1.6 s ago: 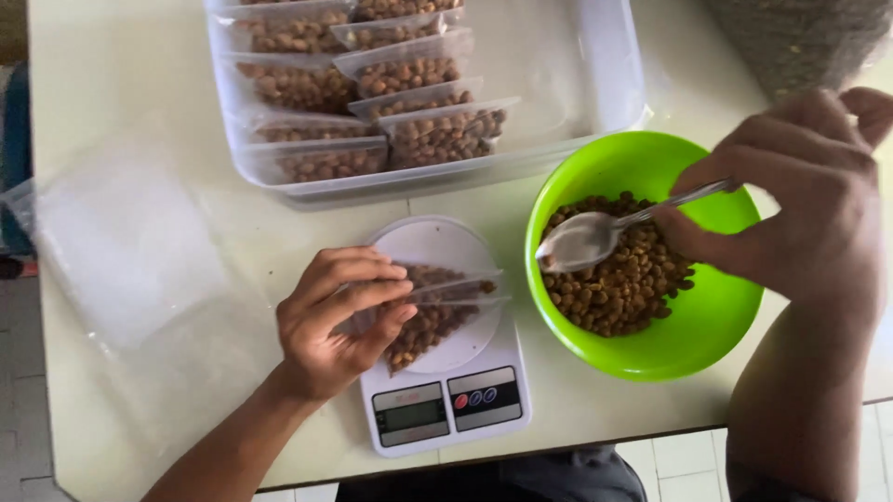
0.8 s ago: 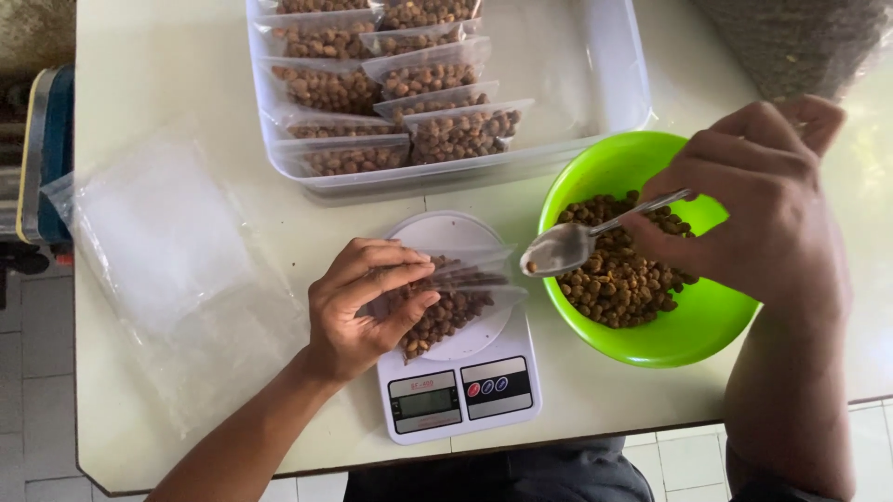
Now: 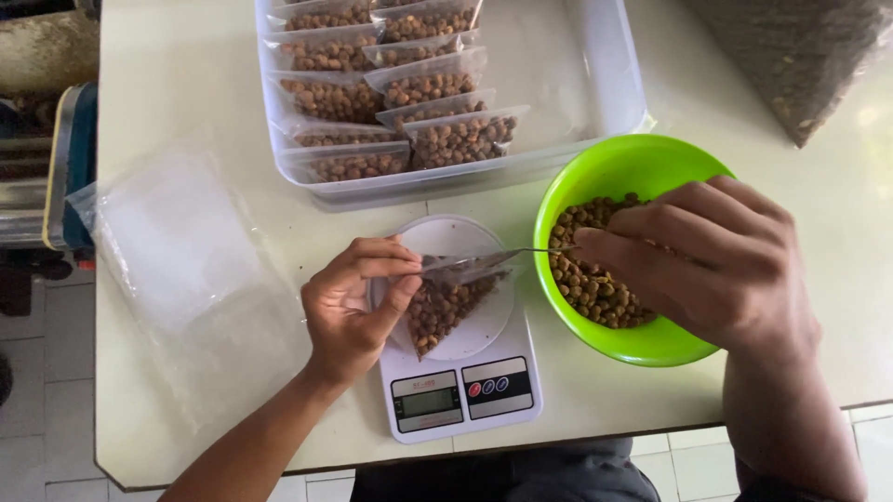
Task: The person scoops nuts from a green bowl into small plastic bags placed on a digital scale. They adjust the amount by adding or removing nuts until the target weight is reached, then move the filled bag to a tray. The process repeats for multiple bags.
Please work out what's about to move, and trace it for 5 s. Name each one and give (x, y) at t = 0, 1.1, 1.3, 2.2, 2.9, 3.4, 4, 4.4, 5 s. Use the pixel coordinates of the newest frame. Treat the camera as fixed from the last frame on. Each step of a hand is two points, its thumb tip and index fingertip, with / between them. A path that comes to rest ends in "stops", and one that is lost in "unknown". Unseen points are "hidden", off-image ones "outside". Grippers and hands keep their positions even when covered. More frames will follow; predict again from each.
metal spoon: (513, 252) (664, 178) (663, 175) (645, 206) (649, 190) (662, 200) (600, 237) (562, 238) (545, 242)
small clear plastic bag of nuts: (446, 300) (436, 285) (435, 276) (439, 277) (433, 270) (423, 285) (413, 293) (413, 303) (396, 312)
left hand: (417, 277)/(416, 272) (426, 278)/(406, 230) (418, 280)/(388, 256) (451, 328)/(383, 259) (413, 284)/(373, 228) (414, 293)/(386, 281) (436, 329)/(402, 269) (407, 302)/(382, 308) (436, 346)/(368, 274)
right hand: (592, 245)/(581, 244) (724, 161)/(737, 166) (702, 155)/(711, 170) (649, 205)/(679, 184) (665, 182)/(694, 165) (683, 192)/(706, 175) (618, 228)/(650, 200) (587, 227)/(609, 200) (568, 231)/(594, 202)

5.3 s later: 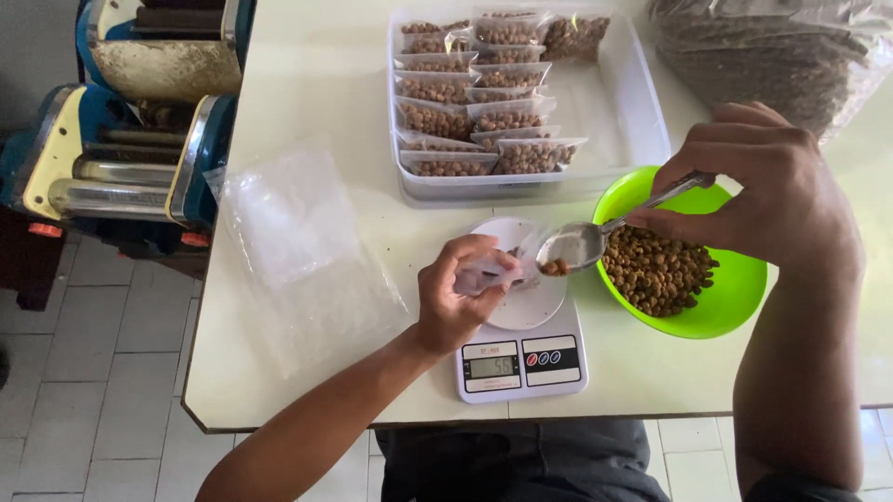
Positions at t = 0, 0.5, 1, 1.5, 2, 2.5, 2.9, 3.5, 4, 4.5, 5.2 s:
metal spoon: (613, 224) (613, 237) (603, 230) (603, 227) (563, 251) (560, 241) (526, 240) (553, 265) (553, 263) (517, 213) (513, 214)
small clear plastic bag of nuts: (500, 269) (500, 276) (501, 283) (502, 283) (500, 288) (503, 281) (507, 279) (511, 268) (533, 267) (526, 262) (515, 270)
left hand: (506, 279)/(494, 245) (519, 284)/(490, 256) (530, 306)/(494, 273) (535, 305)/(505, 268) (533, 310)/(508, 270) (532, 304)/(500, 266) (535, 309)/(494, 264) (495, 259)/(481, 258) (522, 282)/(514, 226) (498, 244)/(495, 228) (497, 256)/(484, 260)
right hand: (629, 218)/(655, 196) (630, 231)/(661, 208) (614, 226)/(656, 200) (613, 212)/(659, 194) (568, 200)/(649, 241) (614, 216)/(611, 219) (543, 240)/(521, 227) (583, 249)/(575, 248) (592, 242)/(578, 244) (562, 205)/(561, 197) (558, 207)/(542, 193)

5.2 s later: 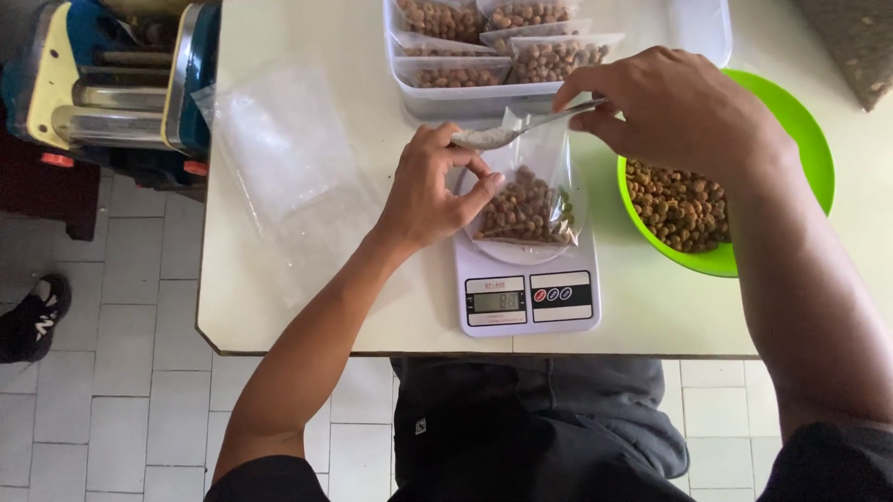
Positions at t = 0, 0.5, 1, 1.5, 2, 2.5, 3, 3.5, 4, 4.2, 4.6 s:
metal spoon: (523, 130) (536, 112) (684, 63) (557, 126) (560, 155) (658, 130) (788, 55) (763, 107) (772, 96) (770, 97) (753, 97)
small clear plastic bag of nuts: (523, 195) (525, 195) (534, 195) (533, 193) (531, 200) (533, 199) (536, 197) (534, 192) (548, 184) (551, 176) (567, 167)
left hand: (502, 179)/(489, 184) (510, 179)/(493, 177) (537, 227)/(479, 155) (533, 222)/(487, 163) (520, 185)/(496, 136) (529, 205)/(507, 141) (507, 144)/(497, 148) (532, 131)/(528, 138) (539, 131)/(540, 135) (535, 124)/(534, 134) (530, 125)/(521, 130)
right hand: (577, 120)/(559, 103) (587, 107)/(571, 89) (711, 89)/(717, 70) (607, 130)/(581, 87) (601, 157)/(583, 140) (698, 146)/(672, 122) (842, 58)/(833, 61) (813, 81)/(844, 38) (814, 48)/(815, 39) (803, 52)/(803, 47) (774, 63)/(774, 63)

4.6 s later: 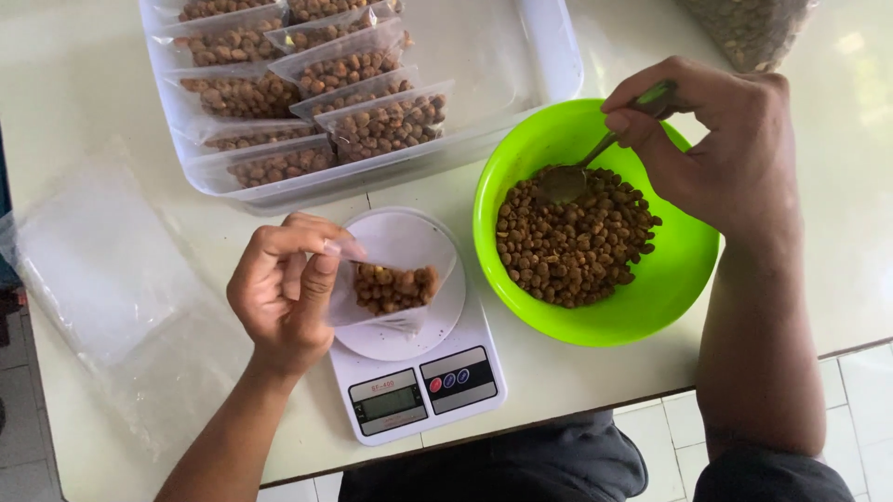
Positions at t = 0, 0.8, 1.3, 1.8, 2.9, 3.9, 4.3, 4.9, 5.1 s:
metal spoon: (600, 148) (609, 143) (613, 142) (611, 138) (617, 153) (628, 149) (465, 196) (552, 205) (641, 140)
small clear plastic bag of nuts: (393, 286) (379, 277) (363, 283) (340, 310) (350, 315) (345, 321) (335, 327) (345, 316) (348, 313)
left hand: (331, 252)/(326, 255) (315, 241)/(316, 240) (300, 286)/(310, 282) (283, 327)/(309, 322) (280, 329)/(302, 325) (266, 337)/(300, 325) (271, 333)/(289, 327) (287, 311)/(313, 304) (289, 310)/(314, 303)
right hand: (613, 107)/(611, 109) (636, 74)/(633, 70) (643, 64)/(643, 58) (692, 10)/outside (664, 106)/(663, 102) (702, 72)/(703, 69) (495, 74)/(517, 72) (823, 247)/(750, 222) (726, 99)/(708, 132)

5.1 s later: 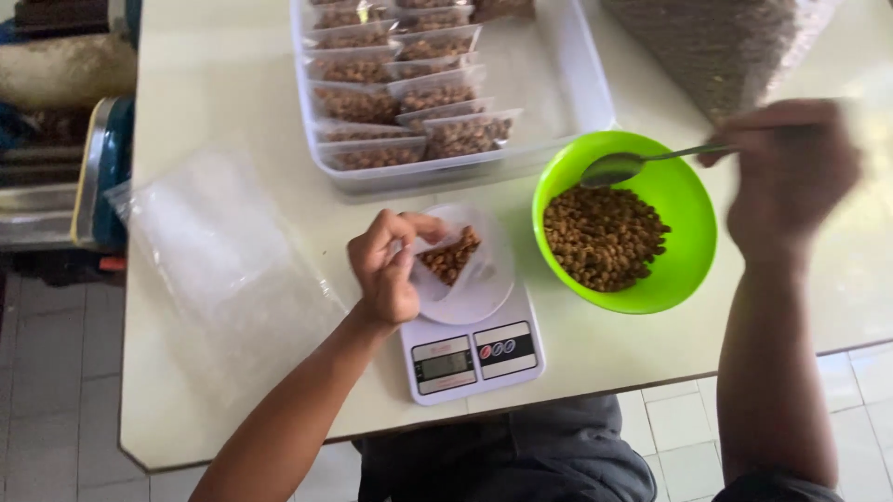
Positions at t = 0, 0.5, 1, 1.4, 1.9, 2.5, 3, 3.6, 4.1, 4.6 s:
metal spoon: (663, 156) (643, 139) (653, 152) (644, 154) (641, 140) (622, 152) (628, 155) (637, 148) (629, 156) (650, 148)
small clear plastic bag of nuts: (448, 258) (463, 250) (463, 244) (464, 242) (464, 241) (467, 238) (464, 242) (460, 240) (459, 229) (458, 240)
left hand: (408, 247)/(418, 252) (417, 246)/(424, 240) (413, 243)/(411, 243) (417, 236)/(414, 238) (421, 235)/(418, 236) (423, 231)/(418, 231) (414, 234)/(412, 236) (411, 241)/(406, 238) (411, 217)/(406, 218) (418, 217)/(409, 217)
right hand: (722, 129)/(711, 150) (658, 107)/(653, 101) (667, 109)/(665, 119) (659, 99)/(660, 116) (674, 100)/(670, 110) (652, 137)/(641, 138) (650, 111)/(642, 119) (659, 124)/(645, 138) (653, 109)/(644, 127) (677, 89)/(663, 99)

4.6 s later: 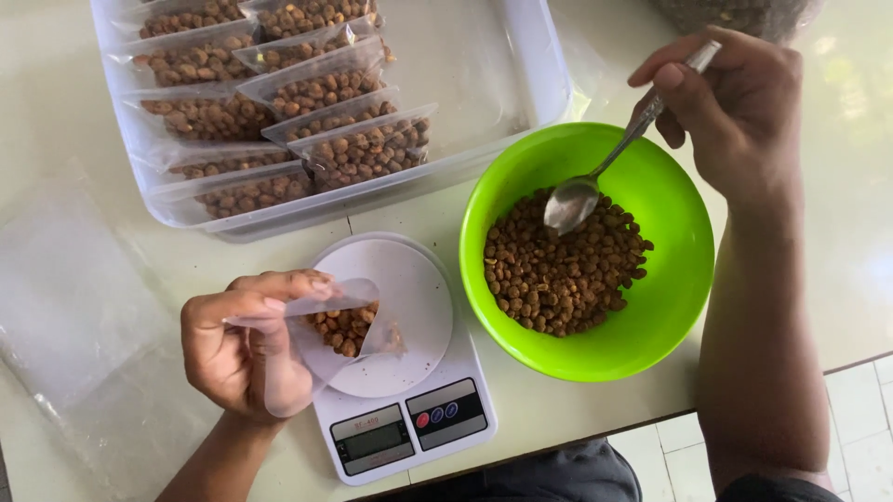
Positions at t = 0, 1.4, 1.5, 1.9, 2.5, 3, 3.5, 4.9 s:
metal spoon: (618, 151) (654, 165) (646, 163) (458, 207) (572, 167) (576, 165) (605, 162) (661, 104)
small clear plastic bag of nuts: (342, 330) (309, 345) (301, 350) (289, 391) (311, 345) (318, 325) (290, 366) (281, 379)
left hand: (269, 317)/(264, 309) (243, 319)/(281, 302) (241, 329)/(276, 315) (226, 361)/(256, 338) (244, 324)/(272, 305) (242, 328)/(255, 313) (212, 383)/(256, 348) (205, 331)/(234, 307)
right hand: (655, 65)/(637, 75) (726, 45)/(699, 46) (722, 35)/(704, 45) (510, 46)/(482, 34) (602, 99)/(603, 103) (604, 95)/(605, 99) (680, 43)/(671, 31) (798, 121)/(737, 106)

